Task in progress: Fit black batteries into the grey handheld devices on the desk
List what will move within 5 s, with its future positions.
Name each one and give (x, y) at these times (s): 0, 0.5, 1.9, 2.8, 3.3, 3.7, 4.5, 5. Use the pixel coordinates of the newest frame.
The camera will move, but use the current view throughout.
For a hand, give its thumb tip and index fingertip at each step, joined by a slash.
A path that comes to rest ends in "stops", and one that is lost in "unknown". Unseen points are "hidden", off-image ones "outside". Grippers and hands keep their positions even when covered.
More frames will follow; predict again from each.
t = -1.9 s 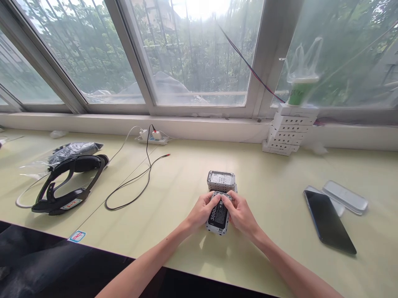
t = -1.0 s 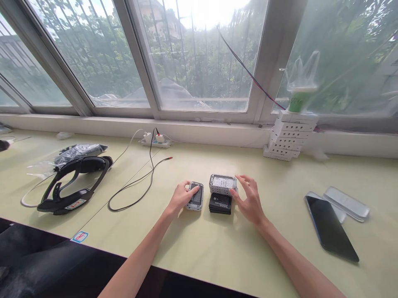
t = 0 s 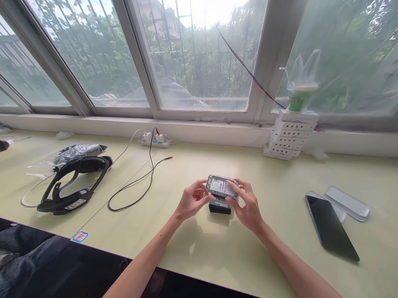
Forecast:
grey handheld device: (221, 187) (206, 188) (202, 191) (204, 194) (206, 195) (210, 199) (216, 203) (216, 204)
black 3000mAh battery: (220, 202) (220, 202) (220, 202) (225, 198) (234, 197) (232, 196) (229, 200) (229, 200)
left hand: (212, 195)/(211, 183) (202, 190)/(209, 178) (196, 179)/(211, 181) (198, 181)/(216, 185) (200, 182)/(217, 188) (202, 183)/(218, 187) (222, 206)/(223, 201) (222, 204)/(222, 203)
right hand: (229, 195)/(227, 182) (223, 202)/(220, 190) (226, 203)/(221, 205) (231, 192)/(223, 200) (240, 189)/(229, 189) (234, 193)/(235, 194) (228, 198)/(234, 201) (228, 198)/(235, 202)

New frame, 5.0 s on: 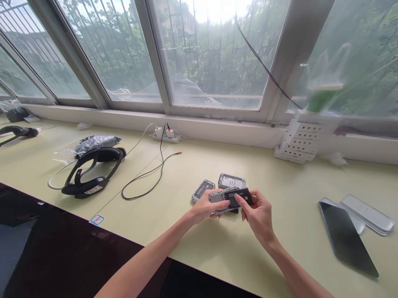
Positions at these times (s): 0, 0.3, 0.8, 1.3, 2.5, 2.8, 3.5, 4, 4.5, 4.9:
left hand: (231, 202)/(230, 201) (231, 201)/(230, 201) (230, 202)/(230, 202) (232, 205)/(227, 189) (235, 208)/(227, 190) (236, 208)/(227, 190) (231, 203)/(224, 187) stops
right hand: (237, 196)/(243, 200) (238, 196)/(243, 200) (237, 196)/(240, 194) (241, 193)/(243, 187) (238, 196)/(239, 189) (237, 195)/(238, 189) (246, 189)/(233, 186) (245, 191)/(233, 186) stops

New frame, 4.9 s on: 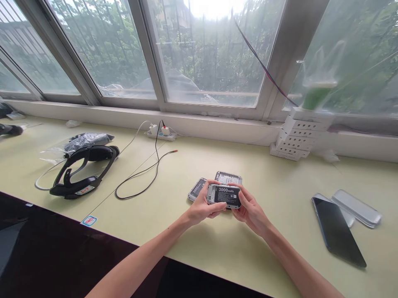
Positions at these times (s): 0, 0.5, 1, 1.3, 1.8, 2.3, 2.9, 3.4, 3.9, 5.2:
grey handheld device: (223, 196) (223, 196) (223, 196) (223, 196) (224, 195) (226, 191) (226, 208) (223, 211) (223, 211) (200, 187)
black 3000mAh battery: (227, 195) (226, 195) (225, 195) (225, 195) (225, 194) (226, 190) (226, 206) (223, 209) (223, 209) (200, 186)
left hand: (226, 204)/(220, 187) (227, 204)/(221, 188) (227, 204)/(220, 188) (227, 204)/(220, 189) (228, 202)/(220, 187) (225, 196)/(220, 185) (228, 195)/(231, 197) (226, 190)/(226, 202) (226, 191)/(226, 203) (208, 182)/(199, 175)
right hand: (239, 191)/(228, 186) (238, 192)/(229, 187) (237, 192)/(228, 187) (236, 192)/(228, 187) (236, 190)/(228, 186) (240, 186)/(236, 196) (233, 190)/(229, 196) (230, 192)/(226, 198) (230, 193)/(226, 198) (239, 189)/(235, 185)

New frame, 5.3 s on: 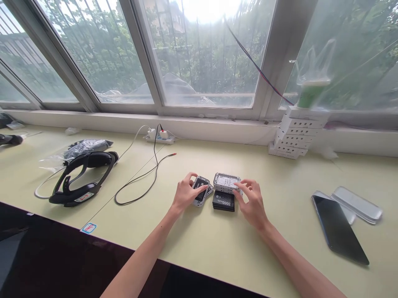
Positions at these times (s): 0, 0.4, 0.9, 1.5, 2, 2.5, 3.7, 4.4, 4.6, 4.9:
grey handheld device: (227, 182) (227, 182) (226, 184) (230, 181) (217, 187) (200, 187) (201, 189) (209, 196) (210, 198) (212, 200)
black 3000mAh battery: (224, 200) (224, 200) (224, 200) (224, 200) (224, 200) (223, 200) (232, 193) (228, 196) (230, 197) (231, 198)
left hand: (207, 185)/(199, 178) (203, 182)/(202, 181) (199, 179)/(201, 186) (203, 178)/(203, 181) (211, 186)/(213, 173) (191, 172)/(207, 171) (195, 175)/(212, 175) (204, 180)/(223, 184) (207, 181)/(225, 186) (209, 182)/(226, 193)
right hand: (237, 191)/(233, 185) (236, 191)/(232, 188) (237, 192)/(235, 191) (240, 189)/(240, 190) (230, 200)/(227, 198) (225, 202)/(221, 198) (231, 194)/(225, 198) (232, 191)/(223, 194) (232, 193)/(224, 187) (233, 195)/(228, 190)

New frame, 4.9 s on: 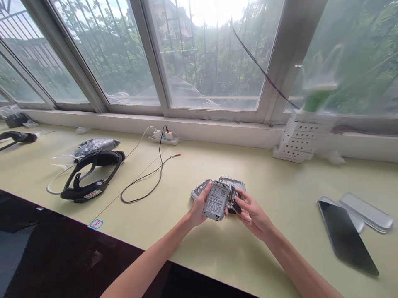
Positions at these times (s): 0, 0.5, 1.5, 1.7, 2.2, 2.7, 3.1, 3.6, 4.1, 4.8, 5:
grey handheld device: (216, 201) (217, 202) (221, 205) (221, 205) (224, 203) (224, 203) (225, 203) (229, 199) stops
left hand: (213, 183)/(230, 194) (215, 184)/(226, 194) (221, 190)/(225, 194) (222, 190)/(224, 196) (230, 207)/(233, 204) (229, 206)/(226, 199) (230, 206)/(229, 200) (234, 211)/(225, 188) (234, 209)/(225, 191) stops
right hand: (237, 196)/(232, 192) (240, 193)/(241, 188) (234, 197)/(239, 191) (232, 199)/(237, 193) (235, 198)/(240, 194) (235, 197)/(241, 194) (234, 197)/(235, 187) (240, 194)/(240, 187) (239, 195)/(239, 189) stops

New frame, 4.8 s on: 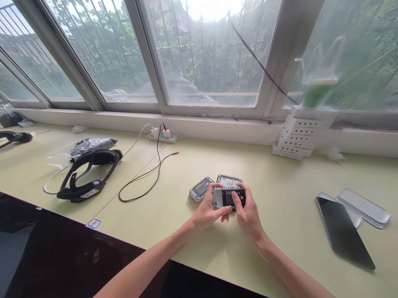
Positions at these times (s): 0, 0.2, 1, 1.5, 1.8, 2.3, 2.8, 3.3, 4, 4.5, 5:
grey handheld device: (228, 198) (227, 198) (225, 197) (222, 196) (222, 197) (222, 197) (222, 197) (222, 197) (222, 197) (222, 191) (225, 208)
black 3000mAh battery: (233, 197) (233, 197) (230, 196) (226, 195) (226, 196) (225, 196) (225, 196) (224, 197) (224, 197) (223, 190) (225, 207)
left hand: (232, 207)/(224, 189) (232, 207)/(224, 189) (229, 205)/(222, 189) (223, 202)/(218, 186) (223, 203)/(218, 187) (223, 203)/(218, 187) (223, 204)/(218, 188) (224, 205)/(219, 188) (225, 204)/(219, 188) (222, 195)/(216, 183) (226, 194)/(223, 190)
right hand: (235, 193)/(235, 186) (234, 193)/(235, 187) (235, 192)/(232, 185) (238, 190)/(228, 185) (237, 192)/(228, 186) (236, 192)/(229, 187) (236, 193)/(228, 187) (235, 193)/(228, 187) (235, 192)/(228, 188) (237, 189)/(229, 195) (233, 189)/(237, 204)

